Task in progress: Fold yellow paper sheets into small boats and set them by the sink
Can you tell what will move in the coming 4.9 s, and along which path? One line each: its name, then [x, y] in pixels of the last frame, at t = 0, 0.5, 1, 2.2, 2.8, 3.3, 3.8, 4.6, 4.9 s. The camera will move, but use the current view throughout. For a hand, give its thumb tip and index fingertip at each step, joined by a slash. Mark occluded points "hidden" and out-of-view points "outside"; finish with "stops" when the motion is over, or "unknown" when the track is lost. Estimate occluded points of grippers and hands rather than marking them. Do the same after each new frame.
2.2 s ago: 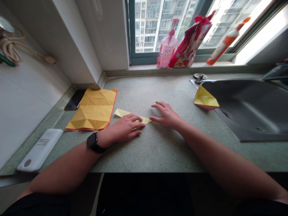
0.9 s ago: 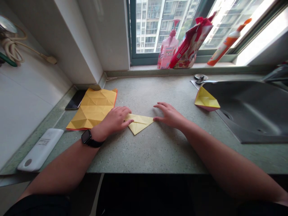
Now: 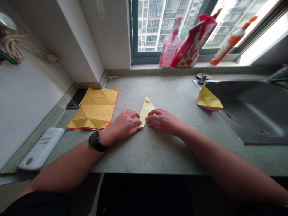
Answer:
pale yellow folded origami paper: [147, 112] [146, 112] [145, 112] [146, 112] [146, 112] [146, 112] [142, 116] [141, 114] [141, 114]
left hand: [141, 128]/[141, 126] [141, 128]/[141, 127] [139, 125]/[142, 124] [139, 128]/[140, 130] [138, 128]/[141, 127] [138, 129]/[136, 131] [136, 124]/[140, 118] [136, 121]/[139, 117] [136, 119]/[137, 117]
right hand: [149, 124]/[145, 122] [150, 125]/[145, 123] [150, 124]/[144, 122] [148, 124]/[146, 125] [149, 125]/[146, 125] [149, 125]/[146, 126] [149, 128]/[148, 127] [152, 119]/[150, 122] [152, 119]/[150, 120]

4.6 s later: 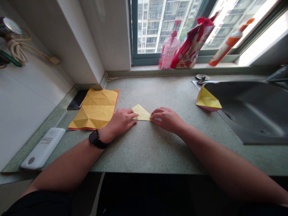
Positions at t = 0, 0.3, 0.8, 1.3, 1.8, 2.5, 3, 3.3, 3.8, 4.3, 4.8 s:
pale yellow folded origami paper: [140, 114] [140, 114] [142, 113] [143, 114] [146, 112] [143, 115] [146, 115] [147, 114] [145, 113] [144, 116] [145, 121]
left hand: [136, 122]/[139, 117] [135, 119]/[137, 117] [137, 119]/[138, 116] [133, 118]/[135, 116] [138, 116]/[137, 114] [139, 112]/[138, 108] [139, 112]/[140, 107] [138, 112]/[139, 108] [135, 109]/[139, 107] [137, 116]/[139, 109] [138, 121]/[141, 118]
right hand: [152, 119]/[150, 122] [152, 119]/[150, 121] [153, 114]/[152, 117] [152, 115]/[149, 115] [140, 123]/[143, 108] [150, 115]/[147, 106] [152, 109]/[147, 106] [156, 109]/[150, 105] [154, 109]/[151, 107] [151, 115]/[149, 110] [152, 120]/[148, 117]

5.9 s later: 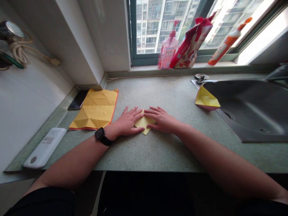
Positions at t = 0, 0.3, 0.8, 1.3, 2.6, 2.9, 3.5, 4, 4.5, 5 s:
left hand: [144, 130]/[145, 115] [144, 129]/[144, 115] [144, 129]/[144, 114] [144, 129]/[145, 112] [144, 131]/[145, 112] [144, 130]/[145, 125] [143, 131]/[143, 130] [142, 131]/[141, 130] [140, 124]/[140, 125] [138, 123]/[140, 124]
right hand: [147, 127]/[141, 116] [147, 127]/[141, 115] [146, 126]/[141, 112] [146, 125]/[143, 110] [145, 129]/[142, 110] [144, 129]/[142, 111] [148, 128]/[142, 120] [148, 128]/[146, 129] [148, 124]/[144, 124] [149, 122]/[145, 123]

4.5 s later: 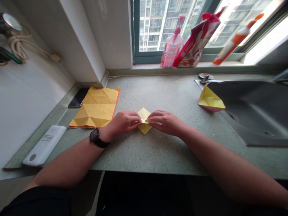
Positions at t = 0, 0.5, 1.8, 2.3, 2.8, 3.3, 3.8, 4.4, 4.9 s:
pale yellow folded origami paper: [144, 121] [144, 121] [146, 128] [146, 127] [145, 127] [145, 127] [145, 126] [150, 124] [149, 124]
left hand: [141, 124]/[141, 125] [139, 122]/[142, 124] [141, 120]/[140, 118] [143, 123]/[145, 121] [142, 123]/[145, 126] [140, 125]/[146, 127] [140, 125]/[144, 128] [143, 123]/[148, 125] [143, 127]/[146, 127]
right hand: [149, 124]/[145, 124] [150, 122]/[147, 123] [150, 122]/[145, 122] [148, 122]/[143, 121] [146, 123]/[144, 119] [145, 124]/[145, 117] [153, 124]/[150, 110] [154, 115]/[151, 115] [150, 120]/[148, 123]

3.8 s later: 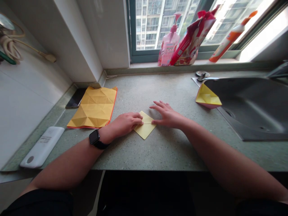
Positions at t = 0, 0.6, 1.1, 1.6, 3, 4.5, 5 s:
left hand: [138, 124]/[143, 126] [141, 122]/[147, 124] [142, 125]/[145, 126] [139, 126]/[139, 126] [144, 132]/[147, 125] [140, 122]/[139, 117] [138, 118]/[141, 116]
right hand: [152, 123]/[148, 109] [152, 113]/[149, 113] [148, 119]/[146, 121] [148, 122]/[146, 124] [152, 121]/[147, 110] [149, 119]/[147, 113] [149, 119]/[148, 116]

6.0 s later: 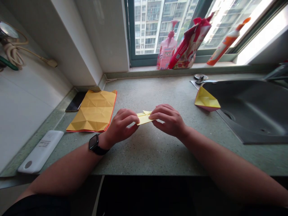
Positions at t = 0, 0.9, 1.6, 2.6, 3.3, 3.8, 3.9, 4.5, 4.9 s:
pale yellow folded origami paper: [145, 118] [149, 116] [152, 121] [145, 119] [143, 119] [144, 119] [144, 120] stops
left hand: [139, 123]/[138, 124] [138, 118]/[134, 118] [139, 123]/[135, 123] [132, 120]/[136, 121] [137, 124]/[137, 127] [137, 124]/[141, 124] [137, 124]/[141, 125] [138, 121]/[139, 122] [139, 120]/[138, 120]
right hand: [151, 120]/[149, 121] [152, 115]/[153, 112] [151, 124]/[150, 118] [155, 116]/[153, 118] [150, 124]/[148, 122] [149, 123]/[148, 125] [149, 123]/[148, 125] [148, 120]/[149, 122] [148, 120]/[149, 121]

